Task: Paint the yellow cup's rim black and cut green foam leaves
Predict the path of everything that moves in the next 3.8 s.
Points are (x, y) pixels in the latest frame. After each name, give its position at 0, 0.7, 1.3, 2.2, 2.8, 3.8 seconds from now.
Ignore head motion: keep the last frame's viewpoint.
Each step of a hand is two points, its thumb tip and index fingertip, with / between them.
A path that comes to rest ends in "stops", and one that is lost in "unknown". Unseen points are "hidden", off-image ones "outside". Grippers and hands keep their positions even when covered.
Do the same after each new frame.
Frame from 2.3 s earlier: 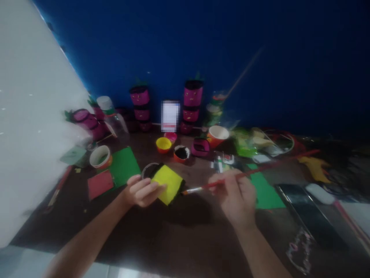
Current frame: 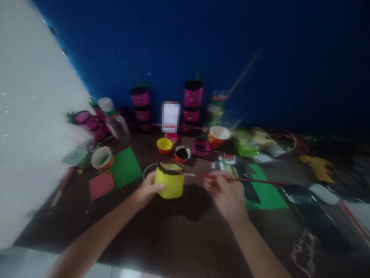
long red paintbrush: (232, 178) (227, 172) (224, 173) (231, 180) (231, 177) (230, 174)
right hand: (216, 175)/(213, 175) (223, 168)/(219, 170) (218, 169)/(212, 173) (217, 177)/(211, 175) (223, 173)/(217, 173) (225, 168)/(219, 174)

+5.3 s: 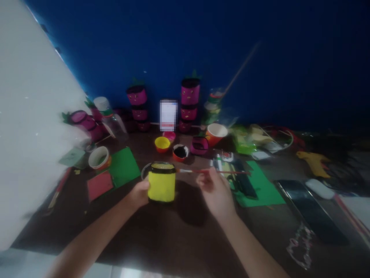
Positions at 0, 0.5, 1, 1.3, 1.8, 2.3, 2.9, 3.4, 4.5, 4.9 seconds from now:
yellow cup with black rim: (162, 182) (164, 181) (162, 181) (164, 178) (158, 167) (159, 169) (157, 169) (159, 168) (159, 170) (160, 176)
long red paintbrush: (215, 172) (225, 175) (222, 173) (222, 169) (229, 188) (220, 204) (223, 207) (233, 197) (227, 202) (232, 182)
left hand: (150, 183)/(168, 172) (154, 185)/(167, 166) (150, 182)/(166, 169) (154, 181)/(165, 169) (164, 175)/(152, 162) (165, 177)/(153, 162) (164, 175)/(151, 162) (165, 177)/(154, 163) (164, 180)/(154, 165) (162, 187)/(157, 170)
right hand: (213, 167)/(208, 173) (218, 171)/(210, 175) (219, 168)/(213, 174) (221, 163)/(218, 169) (212, 179)/(214, 181) (197, 191)/(203, 198) (199, 189)/(206, 195) (214, 181)/(218, 184) (203, 187)/(207, 191) (214, 172)/(212, 174)

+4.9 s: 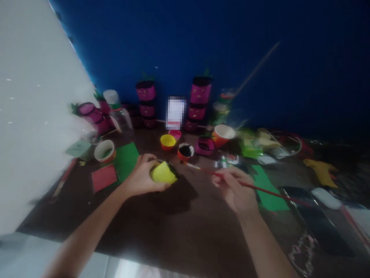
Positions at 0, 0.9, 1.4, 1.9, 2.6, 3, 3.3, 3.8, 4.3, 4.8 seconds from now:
yellow cup with black rim: (165, 173) (175, 183) (175, 185) (175, 187) (175, 189) (178, 169) (178, 170) (177, 172) (178, 174) (179, 176)
long red paintbrush: (242, 184) (227, 155) (231, 155) (240, 151) (235, 153) (245, 150) (261, 160) (269, 167) (263, 162) (264, 162)
left hand: (167, 184)/(162, 167) (171, 195)/(173, 174) (171, 196)/(173, 175) (168, 199)/(173, 175) (166, 203)/(177, 181) (169, 178)/(181, 158) (167, 173)/(182, 163) (167, 174)/(178, 158) (168, 176)/(178, 160) (168, 176)/(179, 162)
right hand: (223, 173)/(220, 175) (208, 163)/(211, 171) (211, 162)/(214, 170) (219, 158)/(219, 166) (221, 152)/(220, 161) (233, 145)/(233, 154) (240, 159)/(237, 167) (244, 172)/(237, 174) (236, 169)/(231, 172) (240, 166)/(235, 169)

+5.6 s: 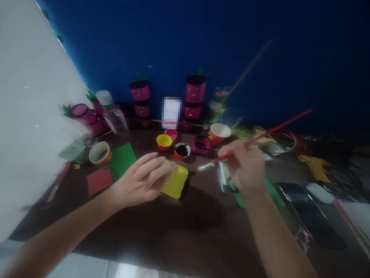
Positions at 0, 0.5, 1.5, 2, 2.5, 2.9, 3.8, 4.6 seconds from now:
yellow cup with black rim: (175, 181) (176, 181) (176, 182) (176, 183) (176, 183) (176, 186) (175, 187) (151, 165)
long red paintbrush: (247, 144) (251, 153) (259, 160) (250, 151) (254, 154) (248, 154) (262, 156) (234, 192)
left hand: (165, 179)/(174, 170) (164, 180)/(175, 170) (166, 181)/(177, 170) (166, 182)/(175, 171) (169, 185)/(175, 172) (165, 185)/(172, 179) (164, 185)/(171, 180) (141, 166)/(152, 162)
right hand: (232, 144)/(230, 154) (241, 153)/(235, 162) (239, 166)/(232, 169) (236, 152)/(232, 160) (238, 161)/(230, 168) (240, 151)/(232, 161) (250, 155)/(239, 163) (216, 174)/(208, 167)

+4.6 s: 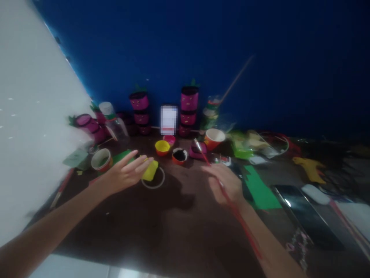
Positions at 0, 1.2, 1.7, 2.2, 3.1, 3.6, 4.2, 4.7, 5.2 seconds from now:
yellow cup with black rim: (149, 170) (153, 166) (155, 167) (145, 142) (142, 140) stops
long red paintbrush: (224, 193) (206, 148) stops
left hand: (139, 171)/(150, 167) (144, 170)/(155, 165) (145, 169)/(162, 170) (142, 144)/(160, 147) (150, 146)/(165, 148) (141, 138)/(162, 139) (148, 159)/(171, 155) (173, 198)/(179, 180) (163, 178)/(159, 164)
right hand: (209, 176)/(202, 170) (209, 146)/(214, 150) (210, 152)/(216, 157) (219, 168)/(225, 168) (229, 170)/(236, 169) (226, 170)/(232, 170) (196, 185)/(193, 183) (190, 189)/(186, 187) (191, 189)/(187, 186)

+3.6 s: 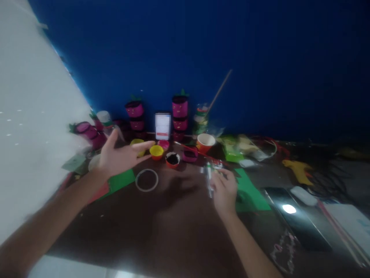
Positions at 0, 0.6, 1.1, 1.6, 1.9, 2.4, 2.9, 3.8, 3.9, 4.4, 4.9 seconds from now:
short orange paper cup with white rim: (97, 162) (97, 162) (97, 162) (97, 162) (97, 162) (97, 161) (99, 160) (141, 163) (153, 171) (165, 186) (163, 190)
left hand: (131, 142)/(153, 144) (139, 162)/(161, 158) (164, 200)/(170, 181) (155, 180)/(152, 167) (153, 178)/(151, 166) (106, 160)/(103, 160) (106, 161)/(104, 160) (138, 174)/(141, 173) (148, 182)/(151, 183) (161, 203)/(161, 200) (154, 185)/(159, 183)
right hand: (212, 172)/(219, 172) (186, 187)/(184, 185) (181, 191)/(177, 189) (182, 190)/(179, 188) (182, 190)/(179, 188) (181, 192)/(177, 191) (181, 192)/(178, 191) (185, 190)/(183, 185) (186, 191)/(186, 180) (178, 196)/(180, 180) (175, 204)/(177, 185)

